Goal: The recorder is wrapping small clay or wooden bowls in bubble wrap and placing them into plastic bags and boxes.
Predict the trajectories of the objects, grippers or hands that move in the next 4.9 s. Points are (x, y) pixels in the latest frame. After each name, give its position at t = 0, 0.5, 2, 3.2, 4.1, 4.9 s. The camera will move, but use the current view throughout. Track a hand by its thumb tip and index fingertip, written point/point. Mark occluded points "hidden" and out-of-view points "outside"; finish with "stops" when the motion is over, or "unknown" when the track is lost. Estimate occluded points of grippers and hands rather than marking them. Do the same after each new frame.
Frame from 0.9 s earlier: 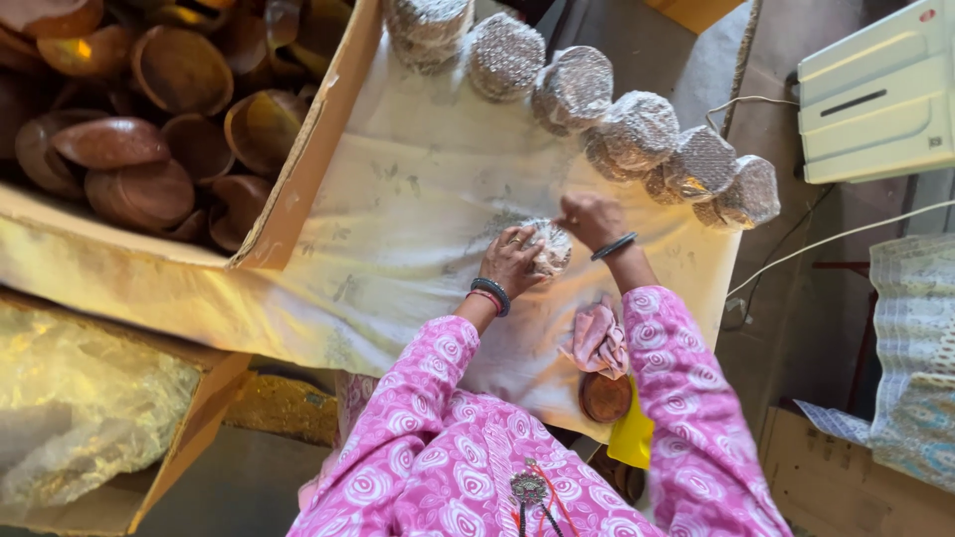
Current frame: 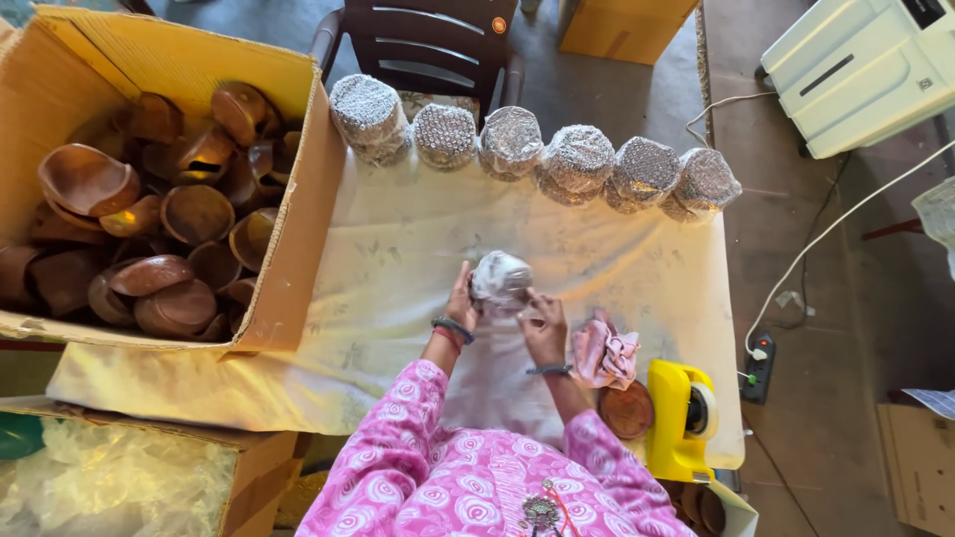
bubble-wrapped bowl: (501, 280) (496, 292) (493, 134) (458, 100) stops
pink cloth: (604, 352) (604, 352) (604, 352) (604, 352) hidden (569, 328)
left hand: (470, 262)/(489, 266) (461, 269)/(506, 266) (483, 314)/(494, 332) (477, 319)/(487, 337) (426, 345)/(430, 352) (163, 252)/(176, 247)
right hand: (519, 316)/(531, 288) (533, 312)/(529, 300) (509, 140)/(511, 149) (510, 222)/(511, 221) (587, 326)/(607, 302) (563, 325)/(583, 310)

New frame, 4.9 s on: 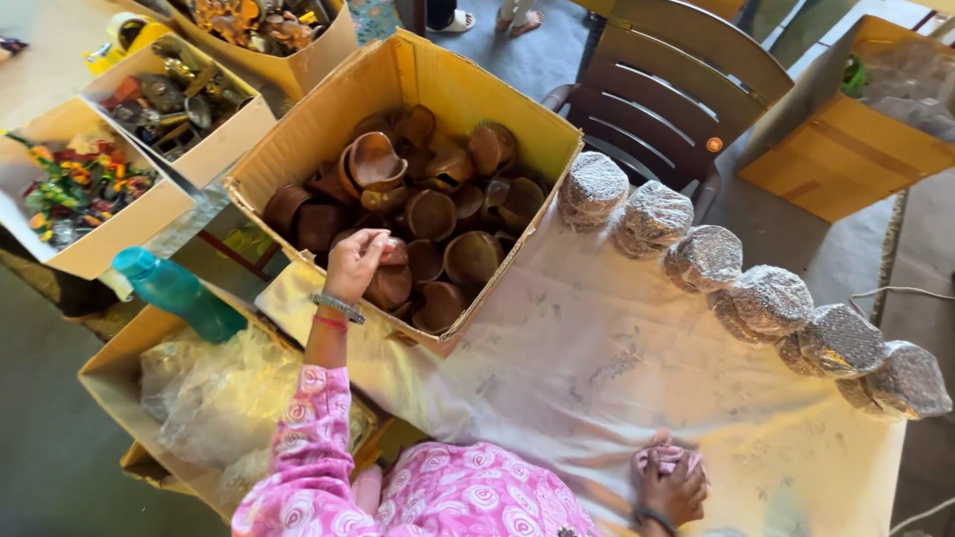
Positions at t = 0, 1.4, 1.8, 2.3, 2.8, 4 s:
brown wooden bowl: (373, 160) (368, 171) (384, 159) (406, 142) hidden hidden
dark brown wooden bowl: (516, 201) (516, 201) (516, 201) (518, 195) (500, 135) (506, 152)
left hand: (381, 235)/(389, 234) (422, 147)/(421, 149) (438, 147)/(437, 138) (508, 236)/(527, 206) (499, 164)/(496, 154) (454, 198)/(456, 193)
right hand: (654, 453)/(682, 449) (659, 445)/(680, 457) (658, 438)/(679, 451) (663, 440)/(680, 452) (674, 444)/(696, 450) (671, 441)/(693, 448)

